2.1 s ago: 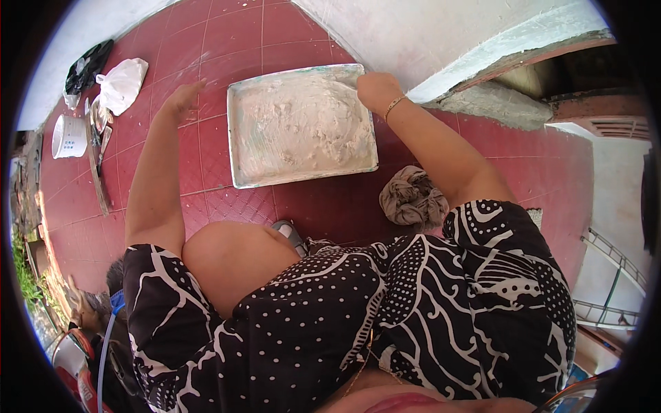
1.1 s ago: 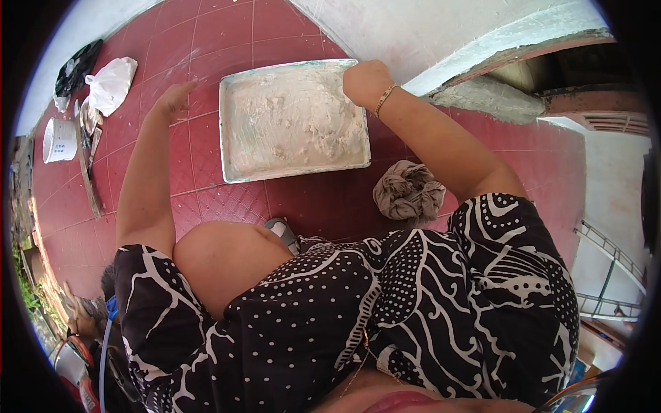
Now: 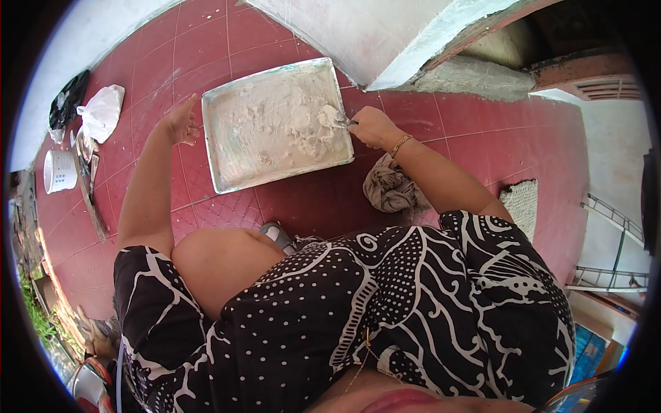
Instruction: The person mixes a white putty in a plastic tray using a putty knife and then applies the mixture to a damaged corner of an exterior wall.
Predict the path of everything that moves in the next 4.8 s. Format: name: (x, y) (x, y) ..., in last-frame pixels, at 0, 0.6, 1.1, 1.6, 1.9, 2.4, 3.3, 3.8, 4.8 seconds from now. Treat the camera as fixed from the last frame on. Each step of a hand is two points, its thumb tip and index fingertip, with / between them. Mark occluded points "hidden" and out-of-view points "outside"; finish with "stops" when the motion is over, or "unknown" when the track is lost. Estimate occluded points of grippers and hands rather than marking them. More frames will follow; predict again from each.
putty knife with black handle: (344, 123) (351, 95) (418, 123) (426, 144) (474, 137) (579, 132) (547, 100) (541, 105) (503, 69)
left hand: (196, 90)/(190, 115) (199, 78)/(190, 103) (260, 49)/(240, 76) (249, 45)/(233, 69) (266, 10)/(246, 33) outside/(268, 7) outside outside outside
right hand: (354, 125)/(359, 129) (362, 100)/(364, 99) (433, 123)/(430, 125) (432, 146)/(432, 150) (488, 153)/(479, 148) (581, 150)/(573, 141) (543, 110)/(539, 106) (538, 112)/(530, 108) (497, 75)/(495, 72)

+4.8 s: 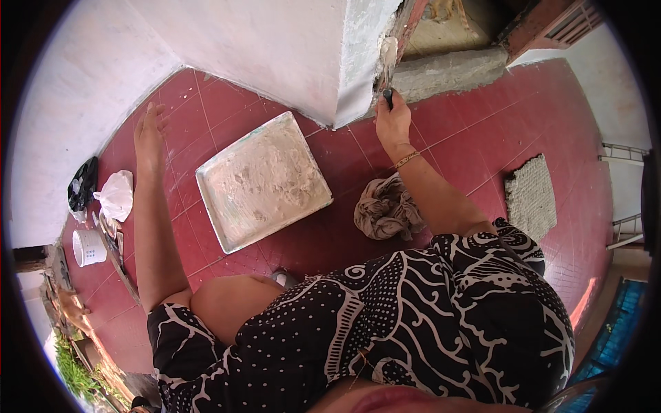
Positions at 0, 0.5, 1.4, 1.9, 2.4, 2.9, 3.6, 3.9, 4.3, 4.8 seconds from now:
putty knife with black handle: (387, 83) (370, 83) (433, 99) (405, 93) (424, 100) (420, 81) (426, 111) (421, 90) (426, 82) (419, 70)
left hand: (149, 101)/(159, 103) (155, 103)/(167, 106) (180, 85)/(193, 90) (197, 81)/(203, 87) (197, 75)/(205, 81) (226, 73)/(227, 79) (233, 71)/(233, 77) (234, 72)/(235, 80) (227, 75)/(228, 83) (234, 71)/(234, 80)
right hand: (381, 94)/(380, 91) (356, 97)/(358, 94) (428, 115)/(427, 109) (401, 107)/(401, 103) (421, 111)/(414, 114) (419, 91)/(413, 92) (425, 120)/(422, 128) (419, 93)/(414, 102) (426, 85)/(430, 98) (419, 75)/(420, 90)

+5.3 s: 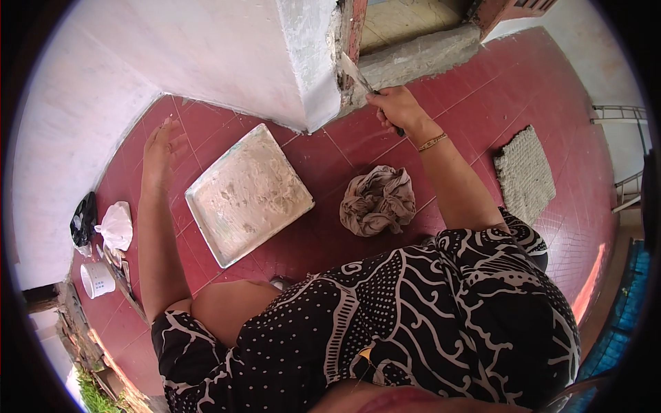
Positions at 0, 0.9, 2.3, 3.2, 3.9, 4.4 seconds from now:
putty knife with black handle: (368, 88) (319, 93) (308, 78) (300, 46) (302, 67) (308, 64)
left hand: (166, 115)/(173, 117) (151, 130)/(160, 132) (137, 143)/(147, 143) (140, 136)/(151, 139) (139, 140)/(150, 140) (137, 143)/(149, 144)
right hand: (365, 94)/(372, 107) (317, 100)/(321, 110) (304, 85)/(296, 86) (289, 54)/(300, 46) (296, 84)/(304, 77) (306, 66)/(301, 66)

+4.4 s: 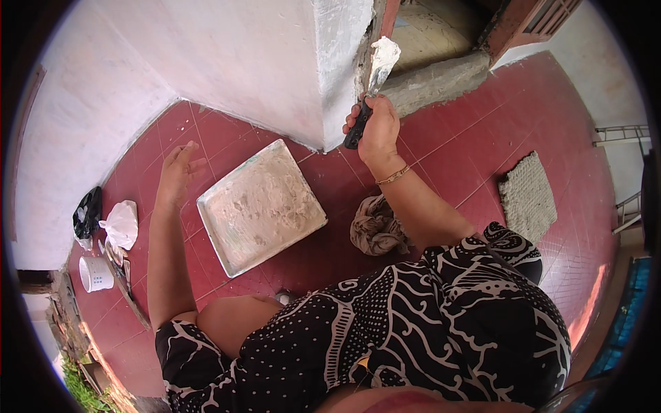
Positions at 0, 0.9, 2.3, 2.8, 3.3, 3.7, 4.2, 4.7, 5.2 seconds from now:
putty knife with black handle: (371, 95) (335, 135) (360, 102) (355, 96) (340, 101) (365, 128) (360, 134) (362, 139) (341, 137)
left hand: (189, 139)/(197, 142) (191, 150)/(198, 153) (204, 137)/(209, 141) unknown
right hand: (369, 97)/(365, 95) (333, 133)/(327, 136) (357, 101)/(345, 110) (353, 96)/(343, 104) (339, 103)/(330, 111) (363, 128)/(355, 136) (359, 134)/(353, 144) (353, 143)/(353, 146) (333, 147)/(333, 151)

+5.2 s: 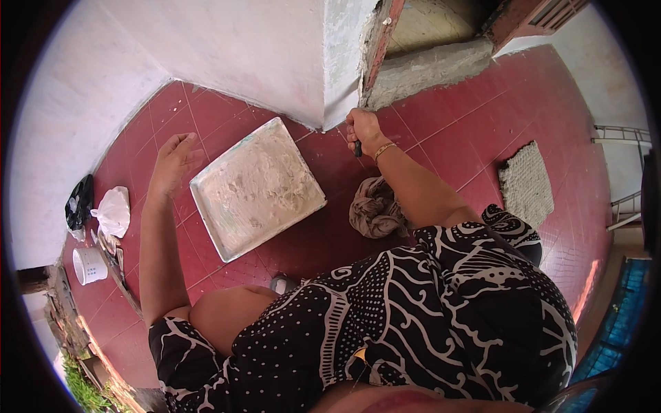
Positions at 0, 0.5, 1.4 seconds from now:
putty knife with black handle: (359, 105) (357, 108) (385, 90)
left hand: (192, 132)/(196, 132) (192, 130)/(197, 130) (226, 100)/(226, 107)
right hand: (350, 116)/(350, 120) (350, 117)/(350, 121) (373, 93)/(372, 96)

